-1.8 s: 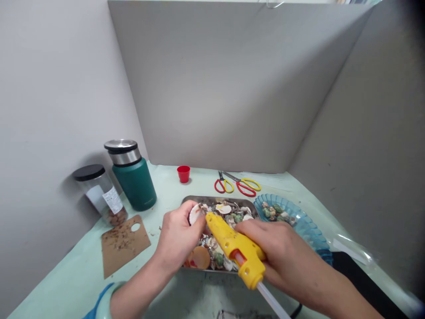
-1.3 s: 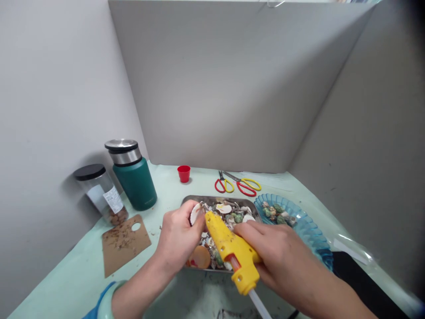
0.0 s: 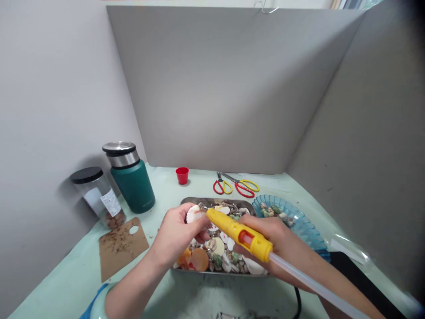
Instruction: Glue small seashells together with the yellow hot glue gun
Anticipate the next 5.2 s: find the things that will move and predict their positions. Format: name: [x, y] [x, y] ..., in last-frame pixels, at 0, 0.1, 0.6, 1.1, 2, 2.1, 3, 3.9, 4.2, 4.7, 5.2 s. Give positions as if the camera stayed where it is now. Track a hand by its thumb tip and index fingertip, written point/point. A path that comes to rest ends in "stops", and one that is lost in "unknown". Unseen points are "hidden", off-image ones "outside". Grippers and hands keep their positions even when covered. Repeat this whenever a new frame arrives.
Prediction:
yellow hot glue gun: [240, 234] [240, 233] [239, 232] [241, 231] [245, 228] [241, 234] [242, 226] [228, 247] stops
white scallop shell with metal pin: [196, 214] [196, 214] [196, 215] [194, 212] [196, 214] [196, 214] [193, 211] [207, 224] [209, 227] stops
left hand: [209, 217]/[205, 223] [211, 216]/[207, 222] [212, 219]/[208, 222] [208, 216]/[206, 218] [207, 216]/[206, 219] [205, 216]/[204, 220] [205, 211]/[203, 215] [222, 223]/[218, 229] [223, 223]/[223, 231] [221, 222]/[222, 232] [222, 226]/[225, 236]
right hand: [243, 244]/[249, 250] [243, 243]/[249, 248] [245, 245]/[246, 250] [248, 241]/[248, 247] [239, 246]/[250, 245] [243, 246]/[249, 249] [248, 235]/[245, 237] [224, 233]/[230, 249] [225, 230]/[231, 249] [222, 233]/[225, 252] [220, 233]/[220, 240]

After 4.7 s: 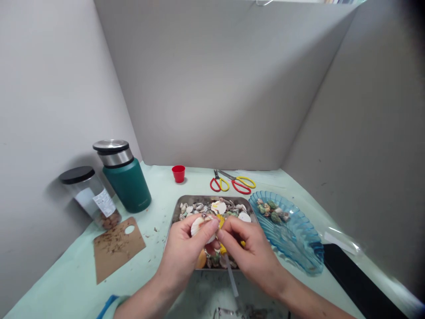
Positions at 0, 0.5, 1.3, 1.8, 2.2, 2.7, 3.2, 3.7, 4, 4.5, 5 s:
white scallop shell with metal pin: [204, 227] [205, 226] [215, 222] [218, 225] [218, 228] [217, 231] [218, 230] [218, 225] [218, 225] [218, 224] [216, 227]
left hand: [218, 219]/[219, 229] [218, 223]/[222, 233] [210, 215]/[215, 215] [211, 217]/[215, 217] [213, 219]/[215, 219] [213, 216]/[215, 219] [213, 218]/[217, 219] [211, 219]/[214, 219] [212, 218]/[215, 218] [214, 215]/[214, 214] [218, 219]/[217, 219]
right hand: [219, 230]/[222, 249] [217, 230]/[217, 237] [228, 221]/[225, 224] [230, 221]/[226, 225] [229, 221]/[226, 225] [224, 217]/[225, 226] [223, 217]/[227, 226] [223, 214]/[227, 226] [225, 210]/[224, 226] [219, 220]/[226, 230] [215, 226]/[225, 236]

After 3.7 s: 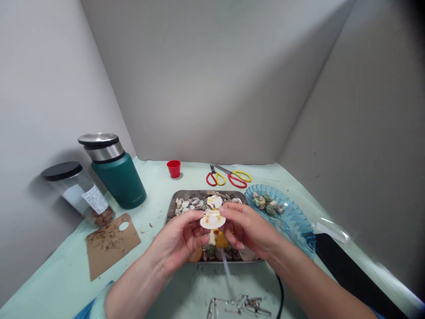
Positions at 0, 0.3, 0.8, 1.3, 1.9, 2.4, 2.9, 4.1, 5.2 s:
left hand: [206, 213]/[208, 213] [206, 212]/[210, 212] [209, 210]/[209, 209] [212, 214]/[211, 214] [211, 219]/[215, 222] [215, 222]/[214, 212] [213, 218]/[212, 219] [212, 213]/[216, 220] [208, 223]/[217, 220]
right hand: [217, 208]/[222, 220] [219, 204]/[219, 220] [214, 214]/[221, 224] [210, 220]/[219, 229] [215, 220]/[214, 221] [222, 216]/[221, 223] [221, 218]/[220, 223] [210, 220]/[217, 225] [222, 219]/[218, 221]

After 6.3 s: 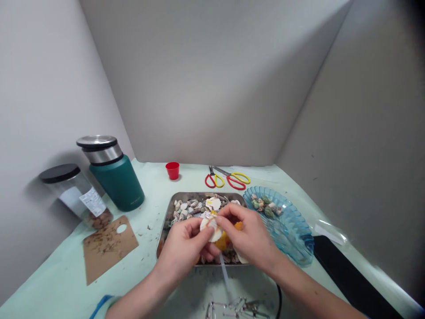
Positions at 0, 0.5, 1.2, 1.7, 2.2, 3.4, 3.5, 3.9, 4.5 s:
white scallop shell with metal pin: [211, 229] [206, 220] [206, 221] [205, 220] [204, 222] [204, 224] [204, 224] [202, 219] [207, 224]
left hand: [217, 224]/[217, 233] [211, 218]/[209, 219] [212, 218]/[209, 219] [210, 215]/[211, 219] [210, 214]/[209, 222] [211, 215]/[210, 226] [210, 215]/[209, 226] [209, 216]/[212, 218] [204, 225]/[213, 221]

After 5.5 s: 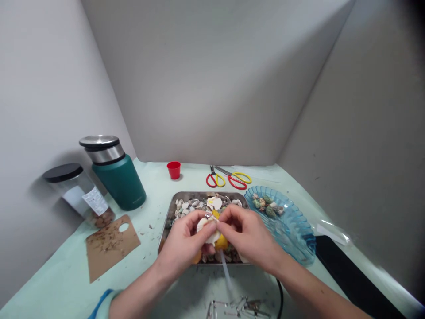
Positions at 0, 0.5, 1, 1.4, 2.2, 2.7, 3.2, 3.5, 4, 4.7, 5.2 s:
white scallop shell with metal pin: [209, 229] [208, 233] [203, 227] [204, 225] [205, 222] [205, 227] [207, 223] [205, 220] [207, 222] [205, 224] [203, 223]
left hand: [219, 222]/[216, 226] [213, 219]/[211, 225] [206, 212]/[205, 217] [204, 210]/[203, 215] [203, 207]/[206, 214] [205, 213]/[204, 219] [209, 212]/[214, 217] [210, 216]/[214, 218] [211, 217]/[216, 219] [211, 215]/[214, 219] [211, 214]/[212, 220]
right hand: [220, 224]/[222, 230] [220, 226]/[220, 233] [213, 224]/[215, 229] [213, 227]/[217, 234] [213, 226]/[221, 234] [213, 230]/[219, 238] [212, 225]/[220, 234] [215, 216]/[222, 229] [215, 215]/[224, 227] [215, 218]/[223, 231] [216, 218]/[223, 233]

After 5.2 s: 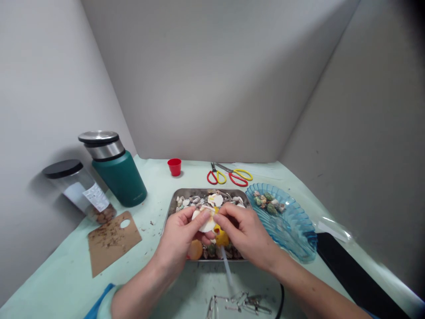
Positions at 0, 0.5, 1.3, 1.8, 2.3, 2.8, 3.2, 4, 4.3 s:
yellow hot glue gun: [222, 235] [222, 235] [221, 224] [238, 195] [216, 218] [218, 216] [216, 219] [223, 212] [221, 215]
white scallop shell with metal pin: [204, 220] [204, 220] [196, 208] [191, 205] [187, 205] [188, 203] [188, 204] [189, 203] [185, 201]
left hand: [212, 210]/[213, 217] [210, 210]/[213, 215] [200, 202]/[204, 205] [197, 199]/[197, 198] [194, 200]/[189, 203] [194, 200]/[189, 203] [194, 199]/[189, 203] [193, 197]/[188, 201] [191, 195]/[185, 198]
right hand: [217, 215]/[224, 229] [216, 217]/[224, 230] [238, 229]/[233, 225] [230, 215]/[221, 212] [213, 237]/[216, 234] [212, 236]/[217, 234] [213, 237]/[217, 235] [217, 228]/[221, 227] [218, 233]/[224, 235]

